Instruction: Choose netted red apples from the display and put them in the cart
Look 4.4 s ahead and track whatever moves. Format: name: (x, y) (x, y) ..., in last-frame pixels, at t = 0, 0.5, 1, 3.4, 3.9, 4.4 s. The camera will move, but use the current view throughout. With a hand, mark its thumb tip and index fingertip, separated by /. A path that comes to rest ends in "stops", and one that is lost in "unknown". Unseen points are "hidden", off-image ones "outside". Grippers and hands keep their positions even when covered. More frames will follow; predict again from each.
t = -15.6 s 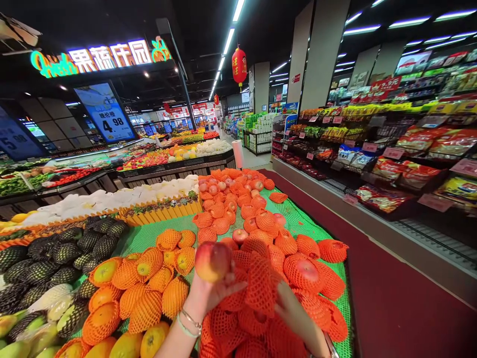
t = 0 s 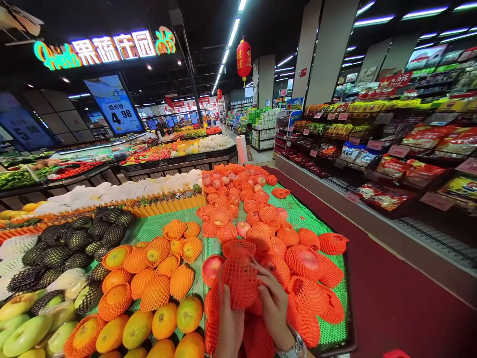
red apple: (240, 282) (245, 291) (205, 261) hidden hidden hidden
red foam net sleeve: (240, 278) (245, 290) (205, 261) hidden hidden hidden
red foam net sleeve: hidden hidden hidden hidden (290, 287) (240, 272)
right hand: (257, 282)/(251, 277) (265, 280)/(257, 279) (257, 271)/(250, 251) unknown

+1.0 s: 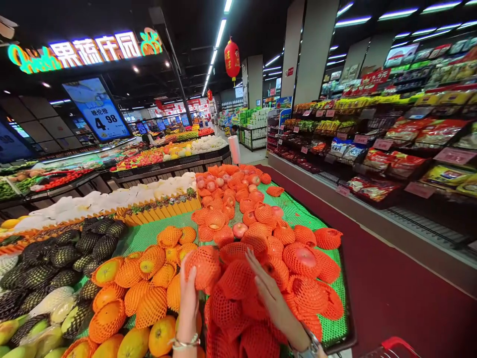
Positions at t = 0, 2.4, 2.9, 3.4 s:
red foam net sleeve: hidden hidden (288, 289) (238, 277)
left hand: (195, 262)/(193, 252) (210, 247)/(211, 244) (252, 328)/(259, 317) (233, 309)/(235, 299)

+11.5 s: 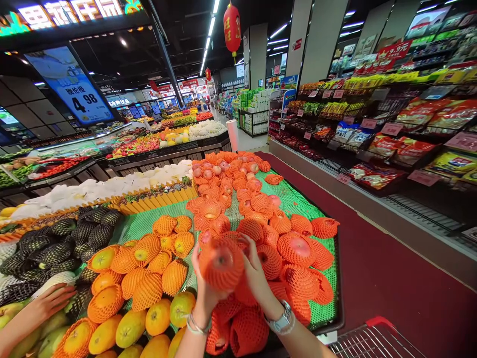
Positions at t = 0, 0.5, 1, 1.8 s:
red foam net sleeve: (221, 266) (234, 208) (240, 210) hidden
red apple: (221, 263) (234, 208) (240, 210) hidden
right hand: (239, 250)/(241, 236) (286, 243)/(279, 244) (271, 239)/(266, 237) (228, 204)/(230, 192)

